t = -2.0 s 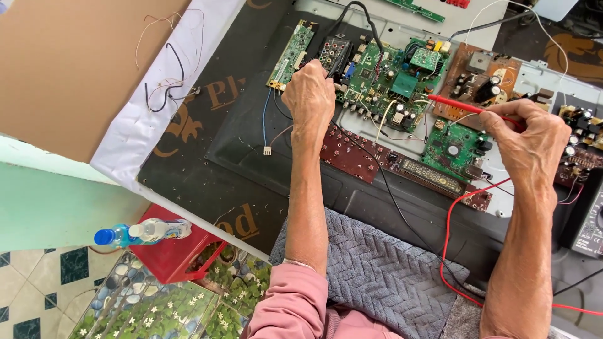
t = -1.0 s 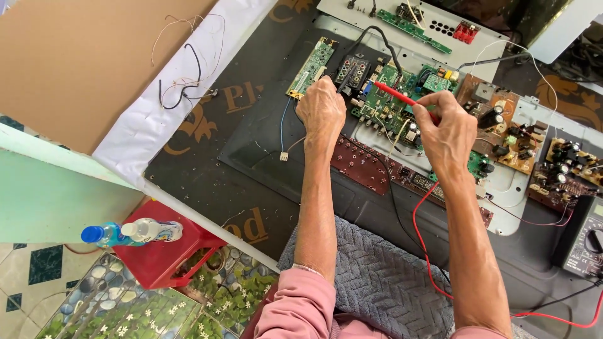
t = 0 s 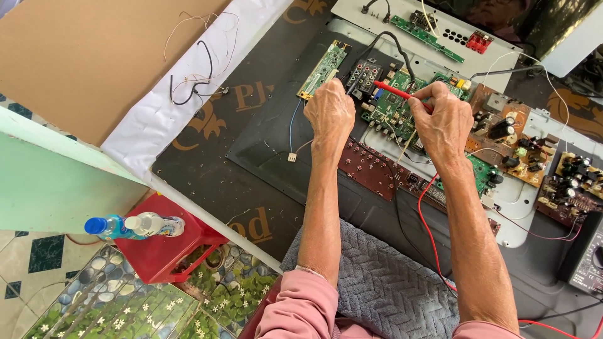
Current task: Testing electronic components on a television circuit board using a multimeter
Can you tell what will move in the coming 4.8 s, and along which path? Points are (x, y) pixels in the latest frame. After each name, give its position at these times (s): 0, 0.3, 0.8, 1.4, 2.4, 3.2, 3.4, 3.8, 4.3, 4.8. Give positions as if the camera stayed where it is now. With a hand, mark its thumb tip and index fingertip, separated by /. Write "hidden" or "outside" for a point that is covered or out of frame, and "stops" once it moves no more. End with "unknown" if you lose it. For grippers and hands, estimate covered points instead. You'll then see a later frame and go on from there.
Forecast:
red multimeter probe: (400, 93) (403, 93) (399, 100) (406, 108) (407, 118) (421, 136) (426, 135) (433, 136) (421, 144) (435, 140)
black multimeter probe: (351, 88) (354, 88) (354, 89) (356, 91) (356, 94) (365, 102) (366, 105) (368, 117) stops
left hand: (343, 99)/(342, 98) (345, 100)/(342, 99) (345, 100)/(344, 99) (347, 101)/(345, 100) (344, 103)/(344, 102) (346, 107)/(349, 108) (344, 109)/(348, 116) (343, 117)/(350, 125) stops
right hand: (414, 100)/(415, 98) (416, 102)/(418, 100) (413, 109)/(414, 107) (423, 114)/(423, 114) (419, 129)/(421, 127) (435, 143)/(437, 143) (440, 141)/(442, 143) (448, 143)/(449, 142) (435, 150)/(436, 150) (450, 147)/(452, 148)

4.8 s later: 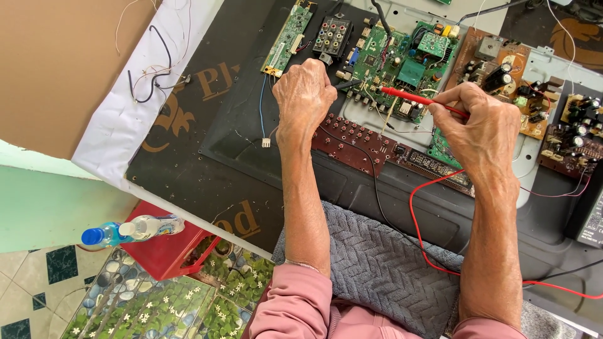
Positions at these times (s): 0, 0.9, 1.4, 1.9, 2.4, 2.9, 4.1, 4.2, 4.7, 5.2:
red multimeter probe: (418, 99) (426, 89) (418, 88) (430, 88) (430, 87) (462, 98) (467, 105) (468, 104) (470, 95) (461, 94)
black multimeter probe: (345, 85) (344, 80) (347, 80) (351, 82) (355, 82) (359, 80) (380, 82) (387, 85) (386, 86) (381, 88)
left hand: (318, 92)/(324, 95) (314, 88)/(321, 96) (320, 86)/(326, 92) (324, 86)/(330, 88) (325, 88)/(329, 93) (328, 87)/(338, 88) (348, 84)/(358, 88) (355, 86)/(365, 90) (352, 91)/(361, 93) (344, 91)/(353, 95)
right hand: (435, 105)/(438, 105) (443, 93)/(445, 92) (432, 91)/(434, 89) (447, 91)/(447, 89) (447, 88)/(448, 87) (483, 103)/(483, 101) (488, 107)/(486, 107) (491, 108)/(487, 107) (493, 102)/(489, 101) (480, 100)/(477, 95)

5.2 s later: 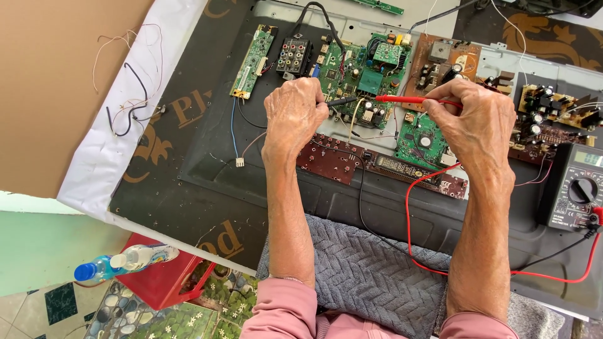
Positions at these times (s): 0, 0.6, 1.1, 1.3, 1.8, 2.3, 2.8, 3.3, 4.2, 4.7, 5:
red multimeter probe: (414, 100) (408, 100) (395, 116) (392, 117) (402, 112) (417, 113) (430, 110) (429, 110) (429, 98) (432, 96) (439, 89)
black multimeter probe: (339, 102) (341, 101) (330, 114) (330, 116) (330, 115) (335, 114) (335, 91) (357, 111) (361, 97) (361, 97) (360, 89)
left hand: (305, 108)/(314, 111) (306, 106)/(316, 111) (298, 121)/(301, 119) (297, 121)/(304, 123) (297, 121)/(303, 123) (304, 122)/(312, 124) (305, 95)/(314, 99) (328, 112)/(334, 115) (333, 100)/(340, 103) (331, 100)/(339, 105) (333, 93)/(337, 98)
right hand: (431, 104)/(428, 100) (425, 102)/(422, 100) (411, 116)/(413, 114) (408, 116)/(408, 118) (420, 114)/(418, 115) (440, 115)/(436, 116) (455, 113)/(448, 113) (456, 114)/(446, 115) (449, 105)/(444, 103) (452, 102)/(447, 100) (463, 96)/(458, 92)

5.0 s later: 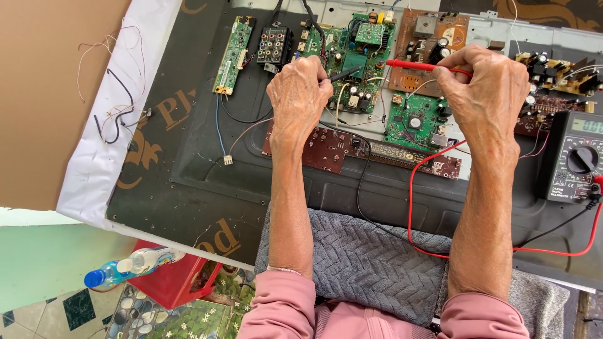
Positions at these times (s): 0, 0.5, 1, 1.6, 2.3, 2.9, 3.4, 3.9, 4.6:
red multimeter probe: (422, 67) (406, 60) (399, 59) (406, 54) (402, 56) stops
black multimeter probe: (341, 75) (340, 72) (332, 71) (336, 69) (339, 59) (334, 50) (332, 52) (331, 49) (341, 55)
left hand: (314, 82)/(318, 87) (313, 81)/(317, 86) (311, 83)/(314, 81) (312, 76)/(313, 83) (320, 75)/(321, 70) (317, 67)/(317, 65) (317, 69)/(317, 65) (308, 64)/(310, 67) (330, 64)/(324, 64)
right hand: (447, 73)/(442, 68) (424, 67)/(421, 63) (415, 61)/(413, 62) (426, 61)/(423, 63) (419, 67)/(420, 65) (414, 71)/(415, 66) stops

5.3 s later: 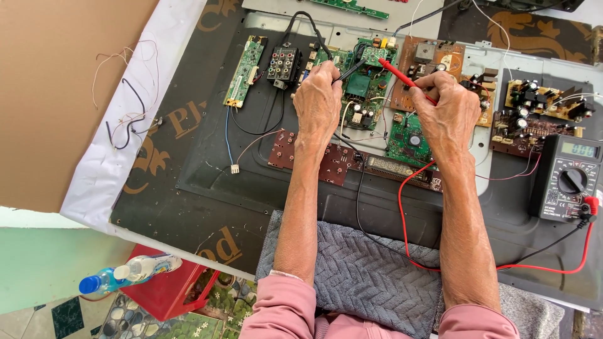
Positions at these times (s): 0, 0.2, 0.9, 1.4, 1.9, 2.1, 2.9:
red multimeter probe: (400, 75) (401, 78) (399, 76) (394, 77) (394, 76) (394, 77) (438, 26)
black multimeter probe: (349, 72) (349, 72) (348, 69) (352, 70) (354, 70) (355, 70) (445, 54)
left hand: (339, 82)/(336, 80) (337, 85)/(339, 79) (333, 85)/(339, 75) (343, 85)/(344, 76) (347, 86)/(344, 80) (348, 87)/(344, 81) (428, 84)/(421, 76)
right hand: (416, 88)/(416, 90) (414, 92)/(414, 86) (409, 91)/(411, 86) (404, 92)/(407, 86) (404, 92)/(406, 88) (402, 94)/(405, 88) (443, 81)/(439, 82)

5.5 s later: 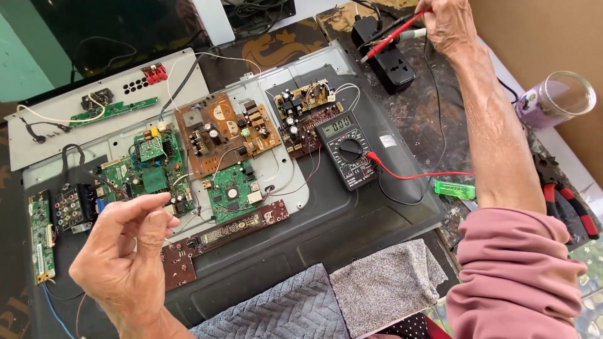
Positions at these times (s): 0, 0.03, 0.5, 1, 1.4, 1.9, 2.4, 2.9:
red multimeter probe: (392, 37) (394, 43) (393, 56) (412, 47) (403, 47) (397, 38) (401, 45) (401, 45)
black multimeter probe: (391, 29) (391, 31) (386, 39) (390, 51) (396, 62) stops
black digital multimeter: (348, 151) (348, 151) (348, 151) (348, 151) (348, 151) (348, 151) (348, 151) (412, 104)
left hand: (159, 206)/(158, 198) (160, 206)/(160, 198) (159, 206)/(157, 199) (162, 204)/(162, 196) (175, 203)/(175, 197) (164, 203)/(163, 198) (142, 223)/(140, 218) (124, 234)/(126, 229)
right hand: (429, 16)/(418, 17) (429, 20)/(418, 22) (421, 33)/(414, 34) (434, 36)/(414, 34) (433, 54)/(433, 36) (425, 60)/(423, 46) (338, 184)/(357, 124) (399, 131)/(429, 85)

